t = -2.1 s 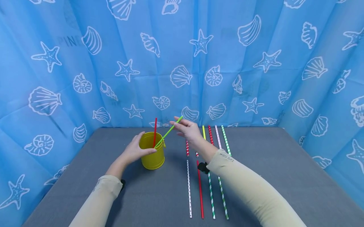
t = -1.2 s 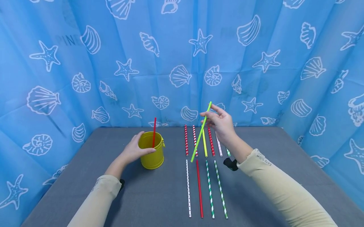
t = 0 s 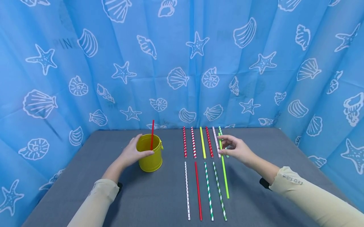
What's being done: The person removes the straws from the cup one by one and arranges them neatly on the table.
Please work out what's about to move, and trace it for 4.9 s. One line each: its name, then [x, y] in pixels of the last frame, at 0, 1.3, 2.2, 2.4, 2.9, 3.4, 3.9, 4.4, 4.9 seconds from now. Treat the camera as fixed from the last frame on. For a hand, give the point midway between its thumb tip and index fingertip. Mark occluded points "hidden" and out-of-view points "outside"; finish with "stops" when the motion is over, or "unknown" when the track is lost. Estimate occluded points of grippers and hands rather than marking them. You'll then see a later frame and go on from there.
solid lime green straw: [224, 165] [232, 191] [231, 190] [231, 191] [230, 190] stops
right hand: [222, 145] [224, 171] [226, 176] [225, 176] [225, 176] [225, 175] [217, 157] [196, 139] [180, 130]

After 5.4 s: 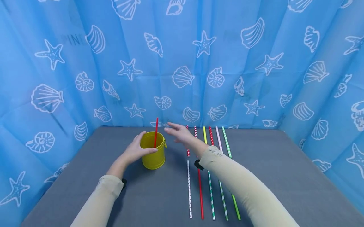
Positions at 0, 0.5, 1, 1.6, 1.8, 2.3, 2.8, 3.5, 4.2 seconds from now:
solid red straw: [156, 137] [156, 138] [157, 136] [170, 122] [178, 117] [207, 131] [224, 149] [239, 174] [242, 189]
right hand: [169, 126] [160, 125] [161, 123] [178, 108] [187, 101] [210, 108] [228, 127] [237, 152] [234, 167]

